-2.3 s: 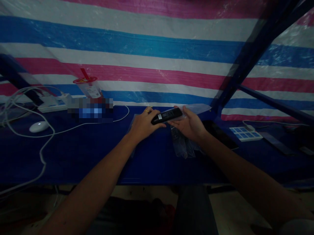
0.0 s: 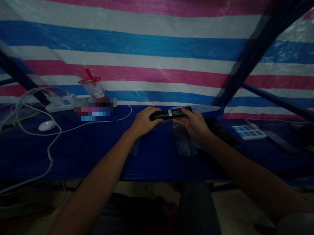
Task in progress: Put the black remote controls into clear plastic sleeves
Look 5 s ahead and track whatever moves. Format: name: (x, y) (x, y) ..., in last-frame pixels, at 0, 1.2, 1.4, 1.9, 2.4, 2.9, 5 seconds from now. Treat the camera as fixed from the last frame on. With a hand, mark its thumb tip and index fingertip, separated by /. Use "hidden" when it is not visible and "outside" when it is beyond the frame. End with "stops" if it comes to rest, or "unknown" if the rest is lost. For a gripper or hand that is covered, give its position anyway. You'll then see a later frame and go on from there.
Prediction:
left hand: (162, 120)/(162, 112) (158, 112)/(157, 110) (161, 117)/(160, 111) (163, 121)/(163, 112) (164, 120)/(165, 111) (158, 114)/(161, 113) unknown
right hand: (181, 108)/(182, 110) (184, 108)/(185, 109) (184, 108)/(184, 109) (183, 108)/(183, 110) (182, 108)/(183, 110) (182, 107)/(184, 108) (193, 102)/(188, 104)

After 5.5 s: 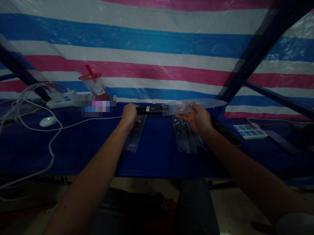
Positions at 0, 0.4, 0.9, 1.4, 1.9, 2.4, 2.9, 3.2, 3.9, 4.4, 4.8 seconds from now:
black remote control: (150, 109) (159, 109) (169, 109) (177, 110) (187, 110) (184, 107) (169, 117) (149, 117) (147, 124) (143, 121) (143, 121)
clear plastic sleeve: (194, 106) (192, 105) (192, 106) (196, 106) (187, 110) (179, 109) (164, 123) (147, 120) (144, 133) (143, 128) (143, 128)
black remote control: (178, 129) (178, 129) (178, 129) (178, 129) (178, 129) (178, 129) (178, 129) (178, 129) (178, 129) (176, 121) (168, 123)
clear plastic sleeve: (179, 134) (179, 134) (179, 134) (179, 134) (179, 134) (179, 134) (179, 134) (179, 134) (179, 134) (177, 127) (166, 128)
left hand: (138, 108)/(140, 108) (145, 108)/(148, 108) (155, 110)/(156, 110) (163, 108)/(160, 113) (157, 111)/(154, 112) (153, 109)/(155, 111) (169, 121)/(166, 108) (156, 115)/(160, 109) (166, 118)/(162, 118) (181, 135)/(183, 127) (172, 130)/(172, 125)
right hand: (191, 101)/(185, 103) (183, 106)/(182, 103) (174, 114)/(178, 103) (171, 116)/(172, 109) (170, 115)/(173, 112) (183, 105)/(183, 106) (170, 114)/(171, 116) (181, 107)/(180, 107) (182, 113)/(178, 114) (184, 114)/(179, 113) (179, 118)/(175, 116)

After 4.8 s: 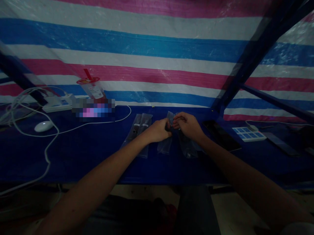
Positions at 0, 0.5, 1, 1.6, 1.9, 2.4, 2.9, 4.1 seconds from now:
black remote control: (168, 128) (175, 119) (176, 107) (167, 110) (165, 112) (156, 103) (170, 114) (174, 114)
clear plastic sleeve: (166, 134) (170, 123) (173, 108) (178, 95) (183, 100) (200, 105) (189, 107) (189, 112)
left hand: (171, 134)/(171, 128) (170, 127)/(172, 118) (171, 127)/(166, 122) (167, 122)/(163, 118) (165, 121)/(163, 114) (160, 113)/(154, 109) (173, 124)/(165, 117) (166, 117)/(163, 119)
right hand: (178, 121)/(174, 119) (190, 101)/(186, 101) (195, 85)/(189, 86) (204, 68)/(196, 64) (190, 94)/(186, 97) (208, 102)/(201, 101) (186, 105)/(179, 107) (182, 111)/(181, 109)

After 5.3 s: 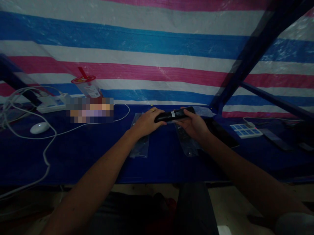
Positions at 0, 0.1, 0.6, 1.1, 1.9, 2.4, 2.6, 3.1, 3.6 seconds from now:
left hand: (166, 123)/(166, 115) (165, 120)/(165, 113) (156, 107)/(156, 115) (159, 111)/(159, 116) (165, 121)/(164, 115) (166, 123)/(166, 116) (167, 124)/(168, 116) (163, 116)/(166, 114) (164, 116)/(165, 116)

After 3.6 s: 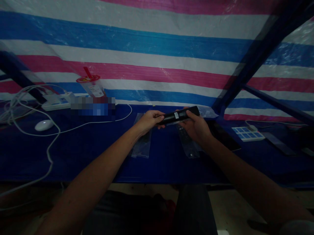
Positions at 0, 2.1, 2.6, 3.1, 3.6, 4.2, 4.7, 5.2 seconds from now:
black remote control: (179, 116) (156, 112) (166, 114) (168, 115) (172, 115) (181, 112) (185, 112) (168, 121)
clear plastic sleeve: (199, 114) (196, 111) (195, 112) (193, 117) (191, 115) (178, 112) (180, 114) (166, 129)
left hand: (166, 117)/(167, 117) (143, 110)/(147, 110) (153, 111)/(157, 112) (166, 113)/(163, 111) (159, 113)/(158, 114) (152, 110)/(148, 107) (152, 105)/(151, 108) (170, 125)/(169, 112)
right hand: (186, 111)/(186, 109) (195, 106)/(190, 105) (187, 110)/(187, 105) (179, 117)/(182, 107) (179, 116)/(182, 109) (186, 111)/(186, 109) (188, 110)/(187, 109) (171, 118)/(171, 117)

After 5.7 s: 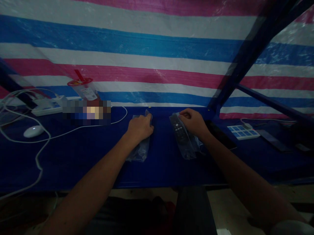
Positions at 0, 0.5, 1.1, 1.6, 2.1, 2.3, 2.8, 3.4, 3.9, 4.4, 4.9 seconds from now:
black remote control: (181, 132) (181, 130) (182, 132) (181, 120) (171, 114) (174, 115) (183, 119) (181, 109) (175, 111) (170, 115) (156, 105)
clear plastic sleeve: (183, 136) (182, 136) (184, 138) (179, 126) (170, 118) (171, 118) (187, 116) (183, 105) (191, 91) (196, 103) (207, 108)
left hand: (152, 127)/(151, 121) (153, 124)/(151, 118) (151, 118)/(149, 116) (174, 130)/(172, 118) (169, 124)/(171, 117) (165, 121)/(171, 120) (176, 136)/(174, 125) (173, 131)/(170, 123) (173, 127)/(168, 122) (167, 124)/(164, 118) (160, 113)/(154, 110)
right hand: (179, 115)/(180, 116) (174, 127)/(180, 123) (175, 128)/(178, 127) (180, 114)/(186, 111) (176, 111)/(178, 112) (177, 112)/(177, 111) (207, 96)/(193, 105) (203, 80)/(188, 87) (215, 63)/(200, 68) (187, 98)/(183, 102) (206, 101)/(197, 103)

